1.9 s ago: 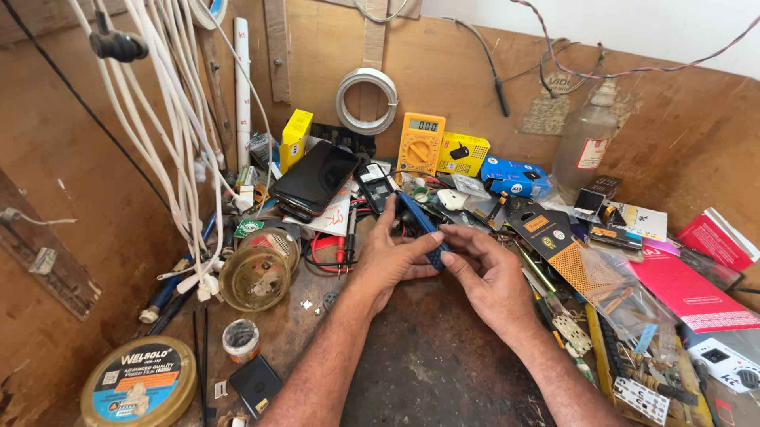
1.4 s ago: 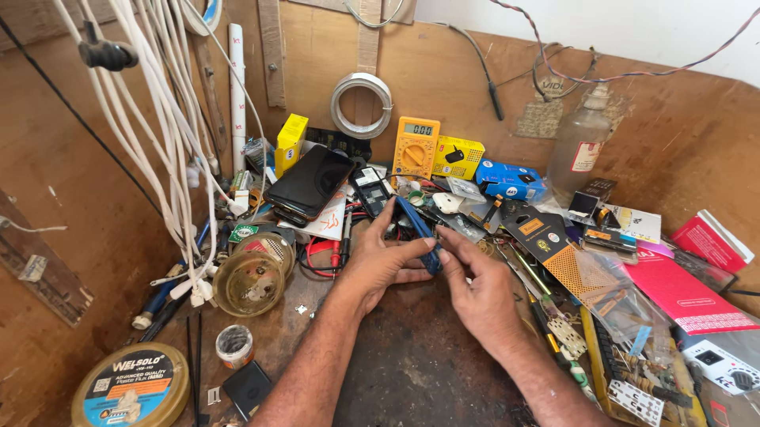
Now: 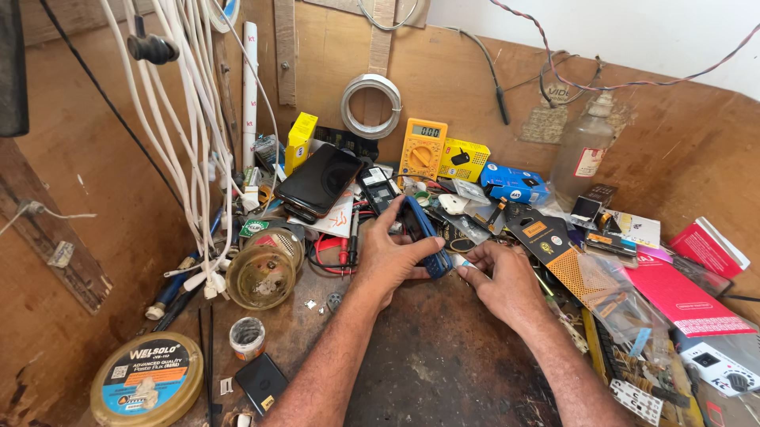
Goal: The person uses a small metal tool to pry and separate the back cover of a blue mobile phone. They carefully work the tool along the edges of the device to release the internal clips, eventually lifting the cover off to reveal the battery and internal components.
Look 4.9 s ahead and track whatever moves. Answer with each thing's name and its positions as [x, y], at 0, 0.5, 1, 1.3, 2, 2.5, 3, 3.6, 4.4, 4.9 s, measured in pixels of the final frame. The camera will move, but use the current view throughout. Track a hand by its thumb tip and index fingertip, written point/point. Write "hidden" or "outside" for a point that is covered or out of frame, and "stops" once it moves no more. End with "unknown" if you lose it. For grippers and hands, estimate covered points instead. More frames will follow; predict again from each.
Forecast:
small metal pry tool: hidden hidden hidden hidden hidden [483, 226] [451, 218] stops
left hand: [438, 245]/[403, 197] [429, 236]/[388, 195] [426, 238]/[384, 196] [428, 238]/[387, 196] [434, 239]/[399, 194] [451, 246]/[414, 187] [454, 251]/[417, 197] stops
right hand: [460, 272]/[470, 262] [489, 240]/[498, 235] [436, 266]/[495, 219] [457, 257]/[508, 215] [467, 274]/[521, 221] [490, 234]/[486, 227] [457, 220]/[459, 217] [446, 217]/[452, 210] [443, 214]/[447, 222] [452, 221]/[453, 218]

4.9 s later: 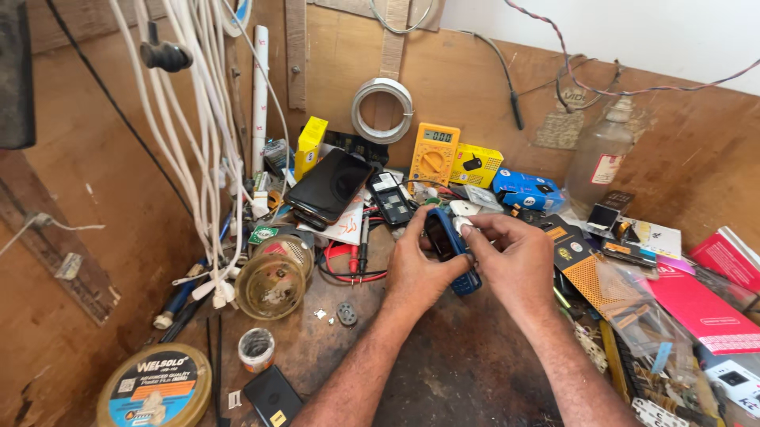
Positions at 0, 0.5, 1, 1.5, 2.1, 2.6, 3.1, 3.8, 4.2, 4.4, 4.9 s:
blue mobile phone body: [455, 249] [449, 248] [441, 244] [451, 249] [452, 249] [442, 247] [453, 247] [432, 252] [434, 239] [434, 239] [434, 247]
blue phone cover with keypad: [451, 250] [445, 250] [438, 244] [447, 249] [449, 250] [438, 244] [450, 248] [435, 251] [437, 238] [439, 238] [442, 244]
small metal pry tool: [462, 225] [457, 224] [456, 222] [454, 221] [452, 215] [479, 237] [506, 258] [483, 276] [491, 274] stops
left hand: [468, 260]/[430, 207] [467, 254]/[427, 206] [461, 244]/[432, 207] [471, 256]/[435, 211] [471, 258]/[428, 205] [465, 253]/[436, 207] [465, 253]/[423, 217] [411, 234]/[413, 206] [441, 237]/[413, 206] [444, 241]/[414, 207] [444, 243]/[413, 210]
right hand: [466, 230]/[467, 226] [459, 230]/[465, 221] [453, 230]/[457, 222] [456, 224]/[460, 230] [455, 216]/[461, 210] [446, 218]/[454, 216] [503, 221]/[499, 225] [434, 299]/[454, 255] [450, 281]/[451, 248] [454, 277]/[451, 251] [463, 270]/[458, 252]

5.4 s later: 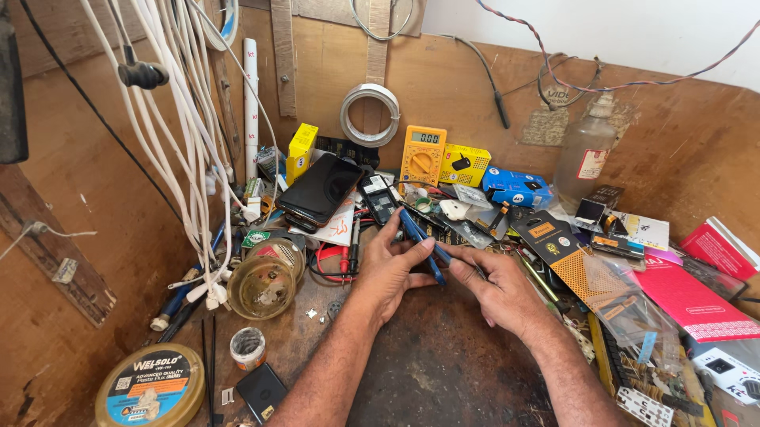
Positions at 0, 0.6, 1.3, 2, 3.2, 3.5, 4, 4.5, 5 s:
blue mobile phone body: [422, 247] [426, 248] [426, 250] [410, 234] [426, 249] stops
blue phone cover with keypad: [429, 242] [422, 248] [415, 251] [392, 234] [427, 236] [459, 218] [494, 233] [484, 240] [474, 232]
small metal pry tool: [480, 272] [459, 231] [423, 214] hidden [467, 251] [486, 240] [516, 248] [513, 251] [494, 245]
left hand: [429, 243]/[401, 211] [437, 249]/[409, 207] [440, 249]/[413, 206] [436, 251]/[420, 209] [431, 246]/[413, 206] [421, 244]/[413, 210] [410, 237]/[425, 221] [423, 249]/[417, 218] [426, 251]/[426, 220]
right hand: [450, 267]/[443, 251] [456, 236]/[450, 236] [430, 223]/[436, 211] [419, 222]/[424, 224] [444, 258]/[447, 240] [466, 243]/[471, 233] [483, 247]/[519, 234] [480, 258]/[520, 238] [475, 238]/[477, 236]

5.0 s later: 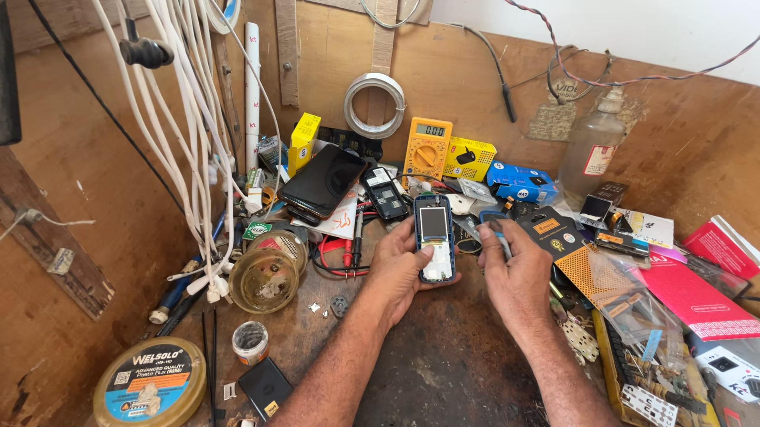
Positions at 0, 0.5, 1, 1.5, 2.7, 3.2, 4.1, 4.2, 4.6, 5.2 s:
blue mobile phone body: [435, 240] [443, 241] [425, 232] [420, 227] [412, 234] [414, 235] [417, 233] [417, 233] [423, 232] [426, 234]
small metal pry tool: [501, 241] [476, 233] [472, 230] [464, 225] [451, 266] [459, 262] [453, 261] [453, 263] hidden hidden
left hand: [432, 245]/[432, 214] [439, 257]/[442, 212] [424, 241]/[423, 220] [420, 235]/[411, 222] [440, 241]/[414, 218] [434, 247]/[409, 215] [417, 243]/[405, 220] [416, 243]/[404, 218] [421, 243]/[414, 216] [422, 244]/[417, 216]
right hand: [482, 233]/[483, 231] [442, 238]/[473, 230] [494, 228]/[494, 236] [478, 233]/[471, 235] [443, 275]/[448, 260] [448, 269]/[460, 251] [453, 251]/[451, 246] [453, 252]/[451, 246] stops

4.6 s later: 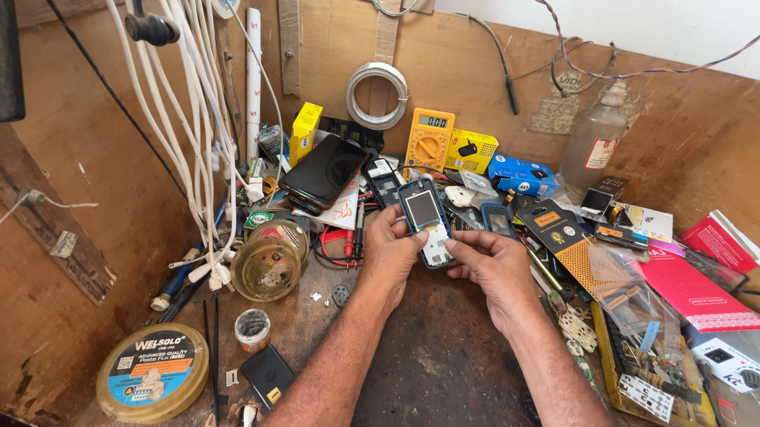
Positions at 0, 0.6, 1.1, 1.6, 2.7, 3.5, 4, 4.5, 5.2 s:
blue mobile phone body: [427, 222] [430, 223] [427, 227] [447, 234] [457, 247] [457, 243] [456, 248] stops
flat pink package: [695, 291] [695, 291] [695, 291] [695, 291] [695, 291] [692, 310] [729, 303] [755, 315] outside
clear plastic bag: [633, 299] [633, 299] [633, 299] [633, 299] [633, 299] [642, 284] [625, 267] [649, 277] [635, 258]
left hand: [425, 233]/[418, 206] [426, 234]/[421, 206] [445, 230]/[419, 201] [456, 255]/[437, 209] [471, 259]/[453, 215] [466, 240]/[453, 211] [458, 237]/[446, 212] [456, 238]/[445, 214] [451, 235]/[443, 214]
right hand: [451, 244]/[450, 238] [452, 243]/[450, 239] [455, 236]/[451, 240] [473, 226]/[467, 234] [602, 209]/[601, 204] [613, 261]/[636, 257] [598, 285]/[618, 262] [602, 296]/[619, 262] [654, 254]/[652, 244]

